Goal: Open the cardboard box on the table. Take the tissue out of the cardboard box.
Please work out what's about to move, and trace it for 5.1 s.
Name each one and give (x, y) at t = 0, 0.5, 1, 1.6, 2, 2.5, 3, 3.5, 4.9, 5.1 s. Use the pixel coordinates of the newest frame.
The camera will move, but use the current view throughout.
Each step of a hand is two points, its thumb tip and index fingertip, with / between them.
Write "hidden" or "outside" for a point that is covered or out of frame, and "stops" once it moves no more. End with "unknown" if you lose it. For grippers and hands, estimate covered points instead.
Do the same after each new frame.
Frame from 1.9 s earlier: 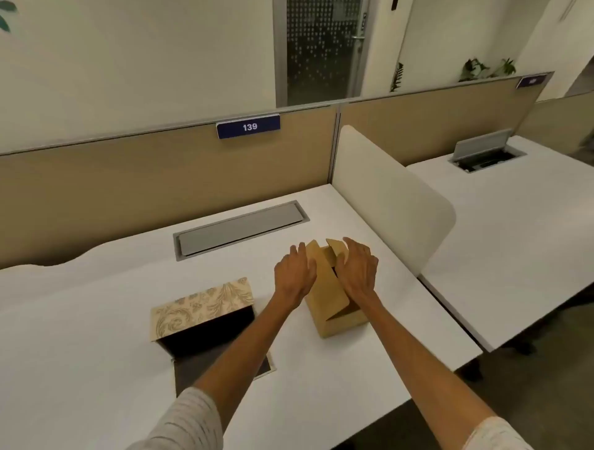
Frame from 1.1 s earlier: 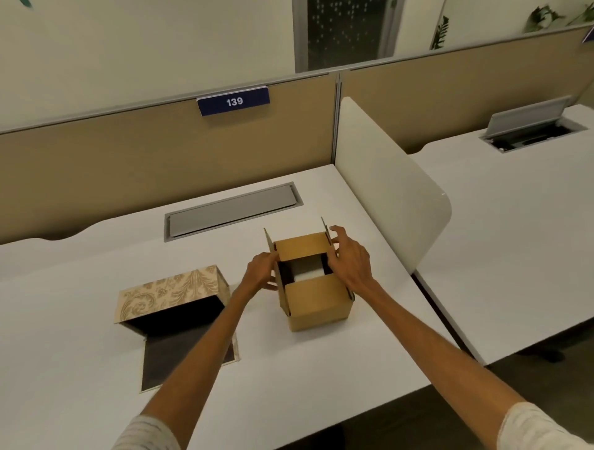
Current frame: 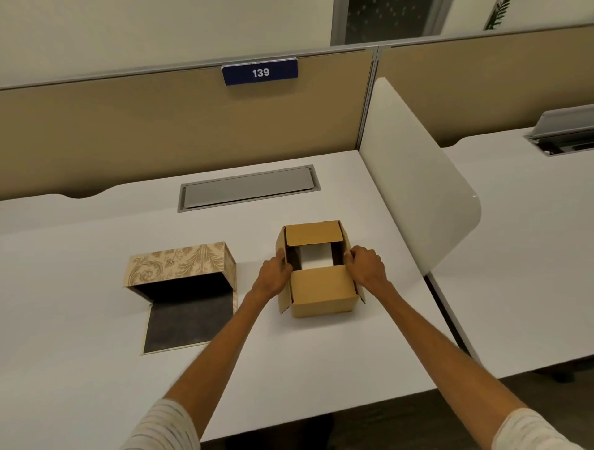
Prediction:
stack of white tissues: (316, 258) (316, 258) (316, 258) (316, 258) (316, 258) (316, 258) (316, 261) (316, 261) (250, 246) (197, 259)
left hand: (289, 263)/(286, 253) (302, 250)/(292, 221) (294, 211)/(281, 205) (290, 233)/(295, 216) (283, 236)/(294, 231) (293, 244)/(300, 220) (320, 252)/(297, 237) (323, 252)/(299, 239) (257, 215)/(260, 217) (203, 230)/(204, 229)
right hand: (348, 252)/(353, 262) (332, 261)/(337, 258) (331, 259)/(341, 277) (332, 316)/(328, 295) (334, 304)/(325, 297) (323, 292)/(324, 287) (310, 279)/(325, 282) (311, 281)/(321, 283) (256, 249)/(263, 250) (228, 256)/(241, 259)

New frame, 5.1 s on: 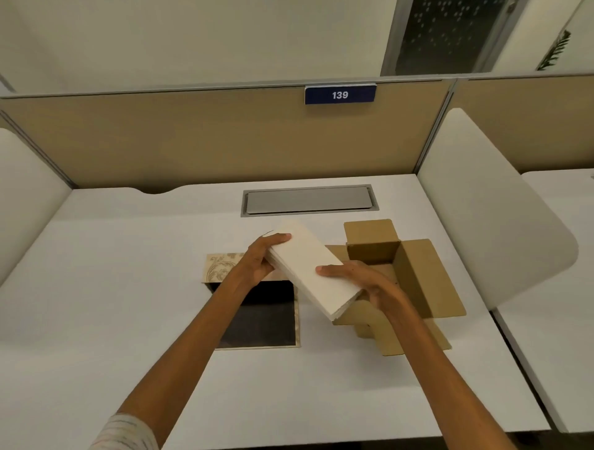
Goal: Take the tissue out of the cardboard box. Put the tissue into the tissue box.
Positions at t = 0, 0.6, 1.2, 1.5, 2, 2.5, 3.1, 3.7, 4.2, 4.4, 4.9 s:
stack of white tissues: (311, 269) (239, 304) (247, 311) (248, 305) (245, 304) (246, 305) (248, 304) (251, 307) (249, 308) (248, 307) (239, 310)
left hand: (291, 239)/(292, 238) (209, 281)/(218, 278) (225, 308)/(204, 300) (226, 304)/(202, 298) (228, 321)/(210, 296) (221, 322)/(227, 295) (237, 326)/(232, 293) (242, 330)/(234, 291) (237, 327)/(236, 304) (240, 327)/(235, 302) (222, 284)/(225, 274)
right hand: (319, 268)/(324, 272) (271, 276)/(282, 277) (281, 291)/(295, 295) (280, 295)/(297, 293) (279, 299)/(296, 296) (279, 319)/(266, 286) (271, 327)/(263, 283) (273, 329)/(269, 293) (258, 331)/(268, 298) (255, 331)/(267, 298) (264, 279)/(267, 272)

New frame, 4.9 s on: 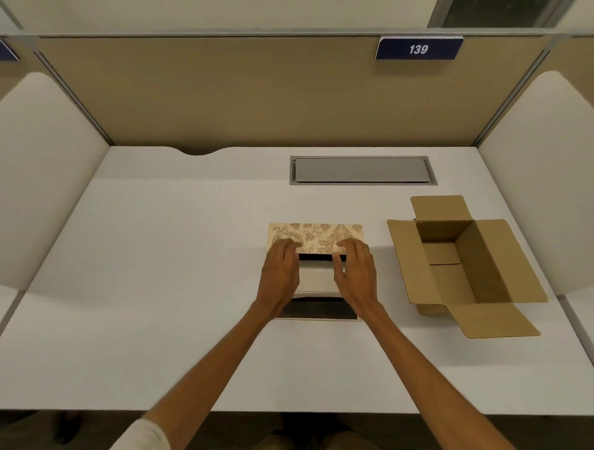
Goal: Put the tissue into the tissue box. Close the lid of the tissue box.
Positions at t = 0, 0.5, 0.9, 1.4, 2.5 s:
floral patterned tissue box: (316, 243) (314, 242) (313, 255) (314, 277) (315, 284)
left hand: (294, 256)/(297, 245) (306, 243)/(292, 221) (308, 263)/(292, 238) (309, 296)/(289, 267) (311, 309)/(283, 279)
right hand: (338, 253)/(340, 245) (318, 243)/(329, 221) (317, 263)/(331, 239) (315, 295)/(335, 263) (322, 302)/(342, 276)

